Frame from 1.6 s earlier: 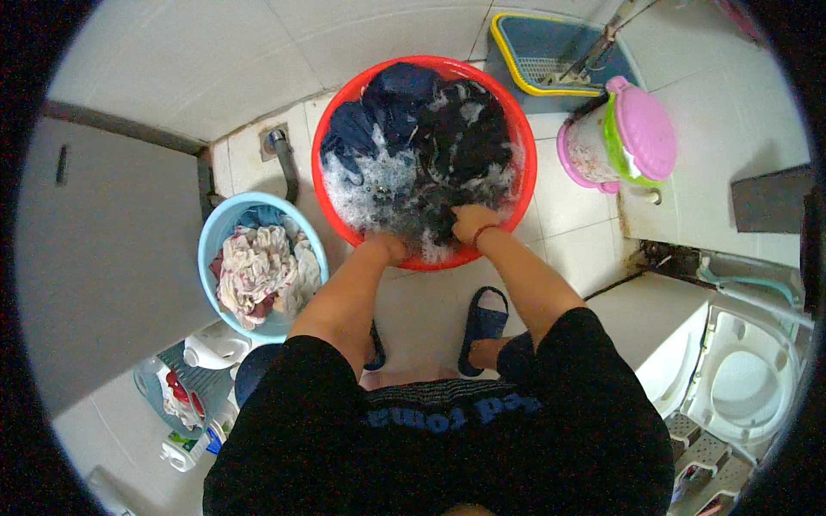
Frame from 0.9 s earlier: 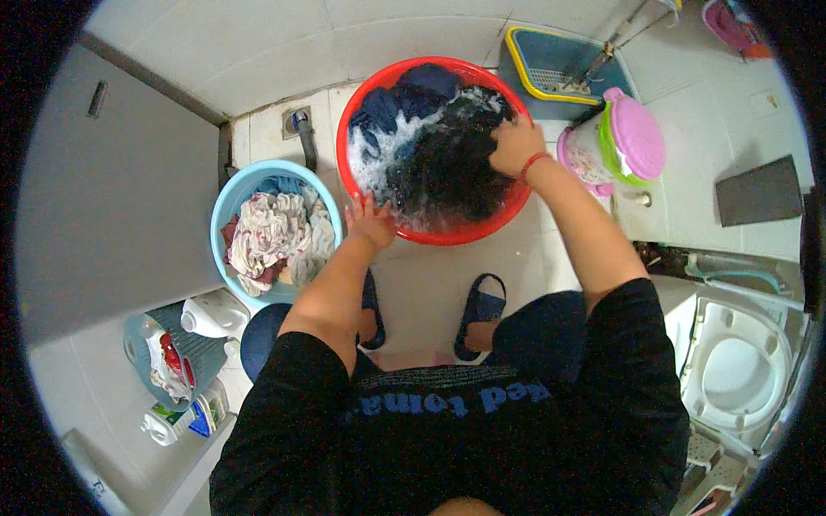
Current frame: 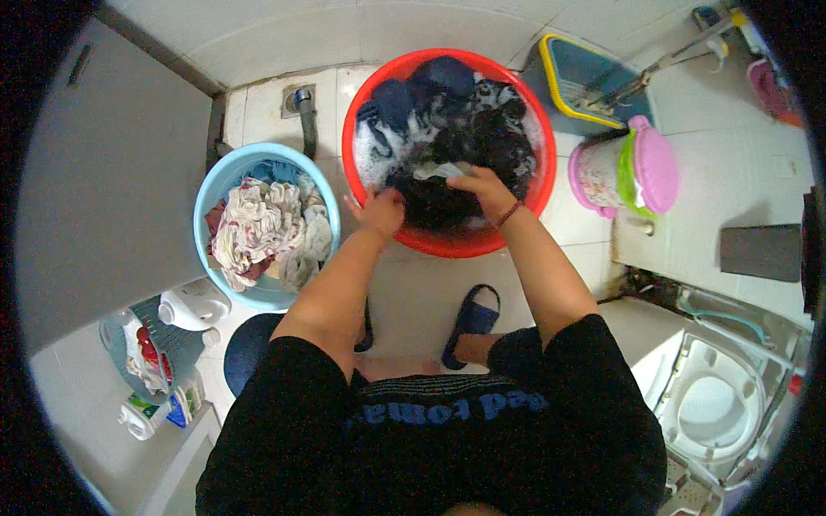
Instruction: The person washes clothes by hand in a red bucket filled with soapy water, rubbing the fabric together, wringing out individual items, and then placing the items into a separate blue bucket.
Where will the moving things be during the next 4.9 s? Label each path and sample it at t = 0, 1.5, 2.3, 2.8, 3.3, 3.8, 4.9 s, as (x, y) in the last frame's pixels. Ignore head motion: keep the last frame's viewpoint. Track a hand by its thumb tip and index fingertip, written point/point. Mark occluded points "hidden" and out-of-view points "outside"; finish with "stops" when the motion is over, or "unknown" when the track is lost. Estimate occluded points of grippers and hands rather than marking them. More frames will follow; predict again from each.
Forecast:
small teal and tan garment: hidden (416, 202) (424, 171) (422, 194) (406, 187) (315, 213) (260, 269)
black garment: (458, 174) (475, 162) (475, 162) (475, 162) (475, 162) (475, 162) (465, 184)
left hand: (404, 206)/(398, 194) (400, 178)/(410, 179) (411, 152)/(430, 151) (418, 178)/(410, 179) (410, 136)/(427, 142) (303, 116)/(306, 116) (263, 271)/(250, 241)
right hand: (449, 179)/(443, 171) (415, 206)/(413, 192) (440, 123)/(434, 139) (426, 202)/(422, 193) (379, 197)/(399, 176) (454, 124)/(455, 145) (459, 205)/(467, 178)

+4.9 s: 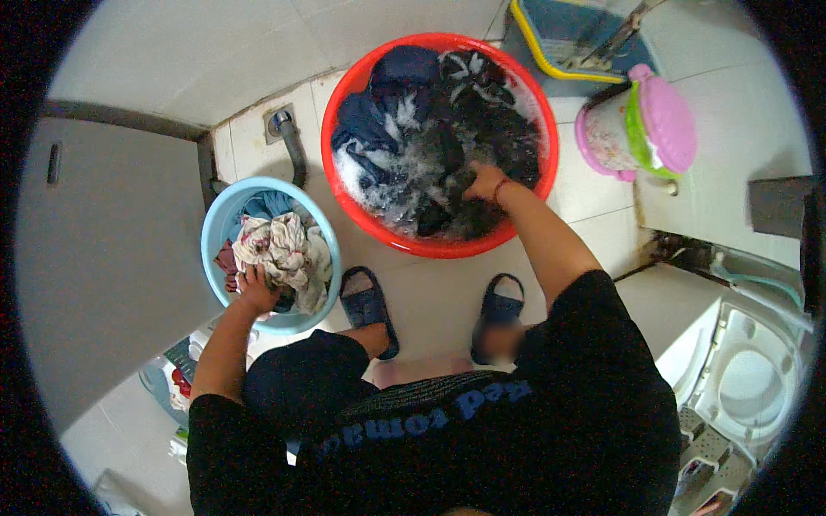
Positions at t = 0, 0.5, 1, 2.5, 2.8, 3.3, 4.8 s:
black garment: (462, 174) (661, 132) (555, 49) (460, 180) (587, 151) (450, 189) (603, 148)
left hand: (281, 295)/(264, 269) (382, 232)/(365, 149) (434, 131)/(437, 124) (440, 161)/(453, 100) (504, 176)/(494, 96) (456, 223)/(440, 174) (491, 91)/(502, 54)

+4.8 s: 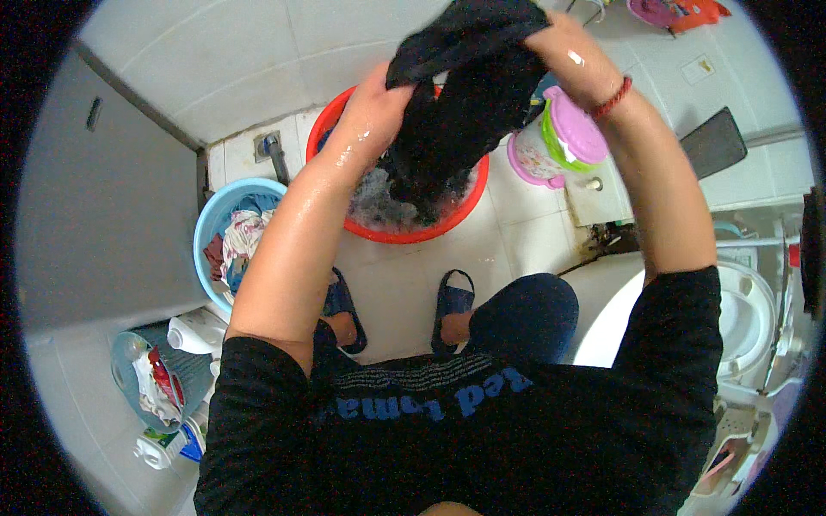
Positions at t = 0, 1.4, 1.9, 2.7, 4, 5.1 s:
black garment: (458, 90) (422, 166) (446, 98) (407, 211) (448, 134) (454, 128)
left hand: (417, 84)/(424, 71) (409, 212)/(395, 180) (392, 113)/(397, 116) (400, 234)/(390, 212) (408, 108)/(438, 104) (439, 119)/(449, 128)
right hand: (489, 49)/(481, 24) (433, 164)/(431, 151) (488, 49)/(478, 21) (422, 237)/(419, 224) (465, 118)/(421, 111) (479, 87)/(430, 89)

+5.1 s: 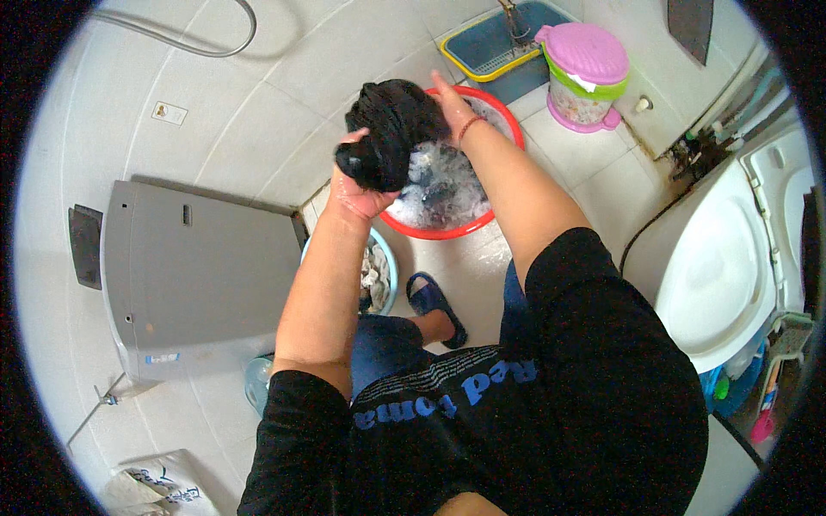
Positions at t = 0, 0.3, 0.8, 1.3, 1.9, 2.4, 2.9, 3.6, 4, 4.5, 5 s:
black garment: (387, 129) (385, 129) (395, 143) (407, 140) (315, 258) (327, 285) stops
long black garment: hidden hidden hidden hidden (465, 184) (465, 184) (481, 182) (412, 45) (434, 71) (450, 176) (473, 200)
left hand: (370, 131)/(393, 129) (351, 145)/(377, 125) (381, 138)/(397, 143) (417, 160)/(394, 124) (308, 278)/(296, 252) (362, 295)/(346, 300) (364, 290)/(349, 291) (345, 249)/(339, 237) (458, 159)/(430, 126) (447, 216)/(434, 186) (453, 215)/(454, 213)
right hand: (430, 77)/(400, 101) (445, 80)/(407, 94) (383, 90)/(374, 102) (390, 97)/(388, 102) (403, 142)/(408, 143) (502, 208)/(486, 176) (492, 222)/(496, 212) outside unknown

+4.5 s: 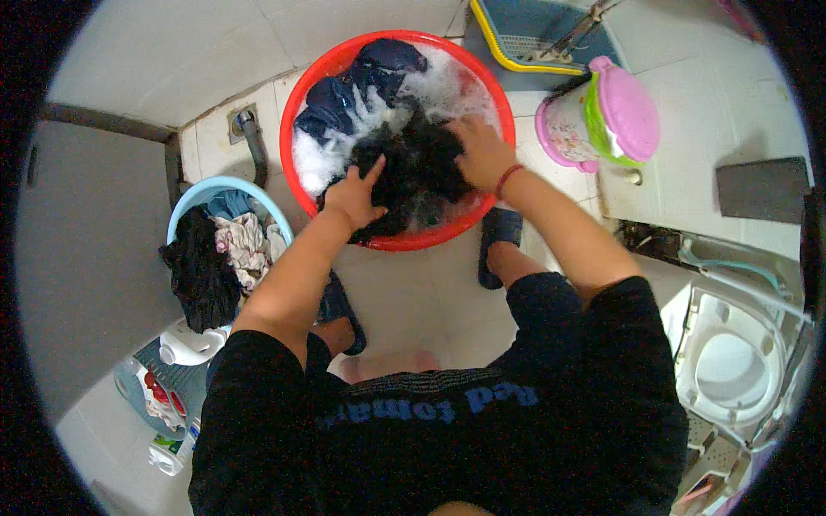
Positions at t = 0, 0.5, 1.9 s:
long black garment: (413, 168) (412, 189) (415, 188)
left hand: (382, 210)/(376, 163) (380, 199)/(379, 194) (400, 197)/(385, 156)
right hand: (457, 156)/(445, 129) (409, 185)/(415, 166) (447, 184)/(436, 159)

